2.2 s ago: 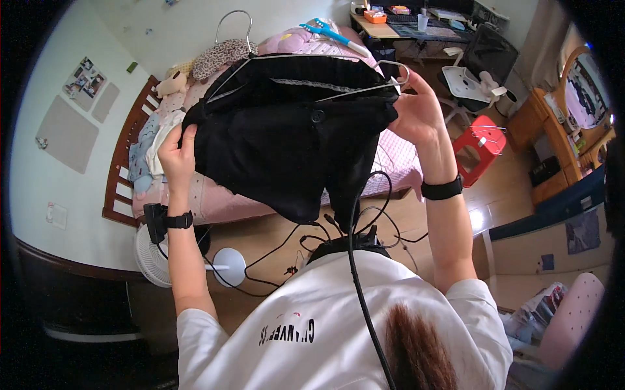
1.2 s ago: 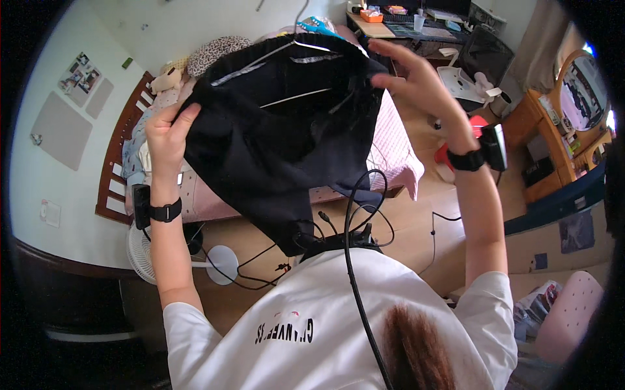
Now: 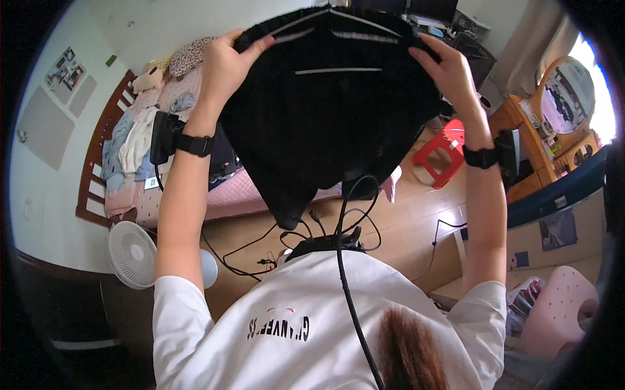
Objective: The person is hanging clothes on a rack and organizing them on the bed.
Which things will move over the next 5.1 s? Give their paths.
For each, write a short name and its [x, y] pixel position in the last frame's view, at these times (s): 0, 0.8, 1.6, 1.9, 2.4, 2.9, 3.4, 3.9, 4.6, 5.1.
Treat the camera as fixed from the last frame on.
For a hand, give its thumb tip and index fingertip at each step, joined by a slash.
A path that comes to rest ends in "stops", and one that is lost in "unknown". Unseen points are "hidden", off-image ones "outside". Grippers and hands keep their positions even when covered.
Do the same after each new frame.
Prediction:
black trousers: [327, 112] [466, 105] [324, 28] [305, 49] [304, 59] stops
metal wire hanger: [332, 37] [494, 43] outside [319, 45] [307, 70] stops
black dress with white lace collar: hidden [281, 116] [281, 116] [281, 116] [273, 113] [255, 105] [212, 67] [206, 71] [174, 85] [224, 97]
left hand: [273, 41]/[259, 30] [195, 202]/[197, 200] [204, 164]/[206, 166] [216, 167]/[218, 170] [239, 142]/[240, 147] [229, 95]/[228, 100] [178, 37]/[182, 37] [131, 74]/[139, 73] [124, 54]/[136, 45] [198, 68]/[184, 66]
right hand: [412, 51]/[414, 31] [542, 75]/[548, 68] [373, 8]/[383, 7] [329, 52]/[331, 55] [280, 106]/[282, 105] [254, 109]/[253, 116] [250, 53]/[250, 42] [297, 7]/[292, 0] [208, 76]/[200, 49] [188, 39]/[181, 41]

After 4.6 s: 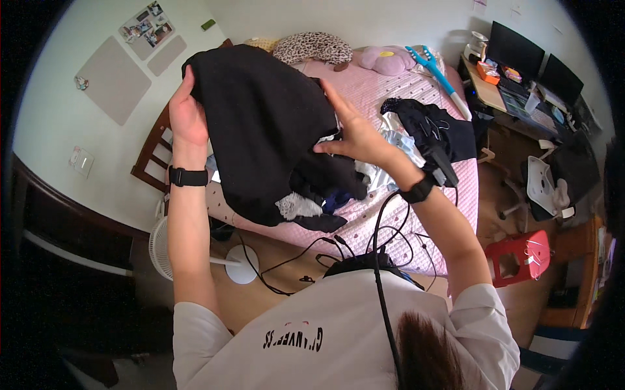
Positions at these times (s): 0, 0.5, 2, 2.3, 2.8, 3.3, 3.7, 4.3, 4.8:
black dress with white lace collar: [269, 132] [337, 170] [352, 172] [306, 198] [302, 207] [316, 180] [315, 171] [327, 158] [295, 138]
metal wire hanger: [426, 231] [426, 231] [426, 231] [426, 231] [431, 209] [396, 179] [387, 156] [388, 98] [393, 51]
left hand: [185, 70]/[209, 58] [311, 120]/[290, 104] [270, 150]/[269, 140] [212, 174]/[212, 163] [247, 169]/[248, 162] [293, 128]/[284, 121] [285, 115]/[274, 109] [296, 83]/[291, 75] [224, 38]/[224, 25]
right hand: [324, 143]/[319, 94] [303, 71]/[290, 66] [417, 125]/[415, 111] [413, 236]/[413, 228] [421, 218]/[429, 208] [420, 184]/[407, 180] [387, 156]/[376, 154] [377, 71]/[385, 59] [349, 127]/[355, 108]

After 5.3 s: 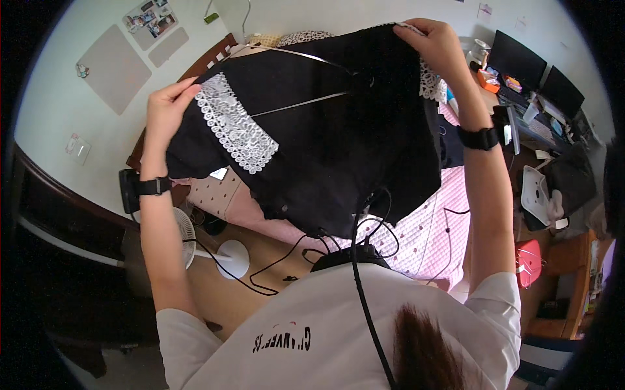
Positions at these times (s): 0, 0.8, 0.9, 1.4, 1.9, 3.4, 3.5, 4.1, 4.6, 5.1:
black dress with white lace collar: [322, 136] [339, 136] [346, 141] [383, 154] [390, 191] [384, 196] [384, 196] [379, 194] [374, 189] [372, 188]
metal wire hanger: [288, 78] [339, 48] [352, 45] [395, 103] [408, 124] [395, 140] stops
left hand: [196, 88]/[194, 79] [226, 88]/[165, 66] [259, 136]/[187, 109] [335, 234]/[339, 217] [338, 229]/[334, 220] [383, 176]/[384, 170] [381, 174]/[383, 168] [372, 167]/[371, 164] [377, 167]/[377, 166] [378, 166]/[377, 167]
right hand: [394, 33]/[397, 29] [455, 15]/[453, 3] [476, 11]/outside [518, 40]/[514, 37] [441, 132]/[442, 129] [393, 185]/[395, 185] [393, 186]/[395, 185] [387, 176]/[391, 179] [380, 169]/[383, 171] [381, 170]/[380, 171]

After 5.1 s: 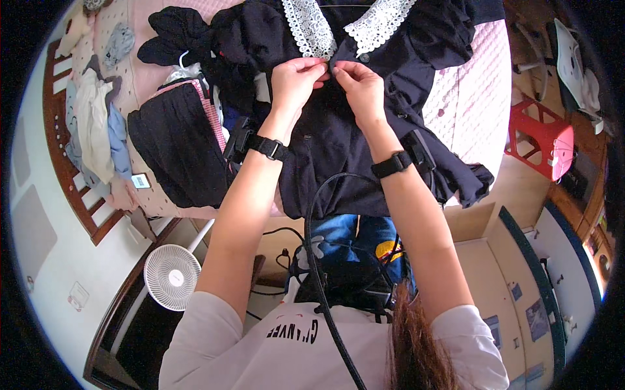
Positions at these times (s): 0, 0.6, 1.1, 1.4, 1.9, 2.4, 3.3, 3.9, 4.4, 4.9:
left hand: [325, 64]/[324, 61] [330, 62]/[325, 62] [322, 60]/[318, 59] [321, 58]/[322, 59] [320, 58]/[322, 59] [331, 59]/[330, 58] [330, 54]/[331, 57] [325, 51]/[328, 56] [328, 56]/[329, 61] [330, 59]/[328, 60]

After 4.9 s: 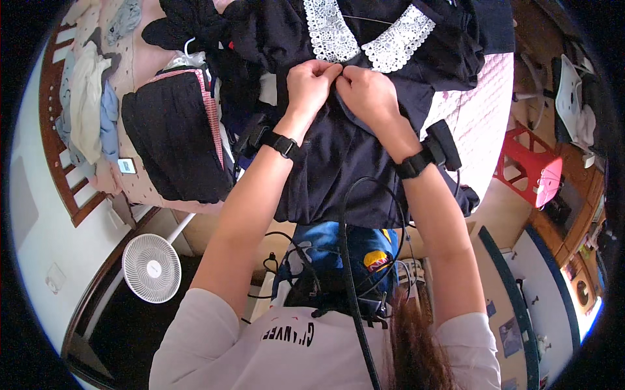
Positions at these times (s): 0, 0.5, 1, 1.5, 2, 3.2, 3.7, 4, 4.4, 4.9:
black dress with white lace collar: [340, 127] [342, 123] [359, 129] [353, 131] [341, 132] [352, 139] [338, 139] [336, 144] [339, 141] [343, 140]
left hand: [340, 68]/[336, 68] [335, 56]/[334, 56] [333, 142]/[331, 133] [326, 181]/[325, 169] [307, 156]/[300, 142] [341, 208]/[345, 201] [334, 220]/[337, 211] [338, 227]/[334, 219] [316, 208]/[322, 201] [312, 140]/[306, 131]
right hand: [341, 78]/[349, 81] [349, 65]/[345, 70] [390, 148]/[397, 129] [348, 191]/[345, 183] [363, 165]/[371, 153] [354, 258]/[359, 218] [344, 196]/[363, 173] [389, 165]/[385, 160] [388, 157]/[383, 150] [346, 179]/[345, 172]

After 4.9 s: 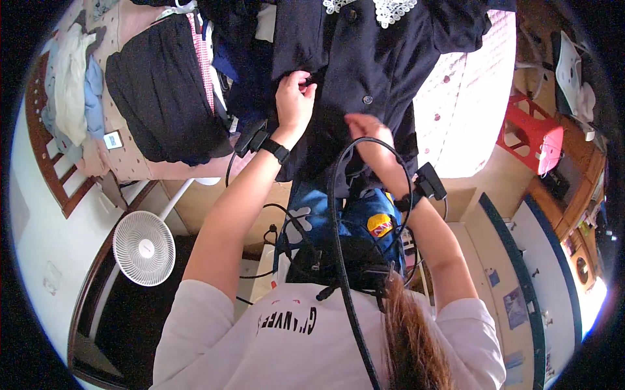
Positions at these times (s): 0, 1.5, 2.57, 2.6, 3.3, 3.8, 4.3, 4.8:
black dress with white lace collar: [347, 83] [342, 87] [346, 88] [346, 86] [351, 65] [380, 45] hidden hidden
left hand: [313, 85]/[306, 76] [310, 101]/[312, 94] [316, 121]/[310, 119] [315, 123]/[306, 123] [305, 126]/[302, 115] [305, 91]/[258, 50] [565, 84]/[551, 53] unknown
right hand: [352, 125]/[350, 117] [366, 98]/[360, 92] [331, 173]/[321, 167] [330, 175]/[320, 170] outside unknown

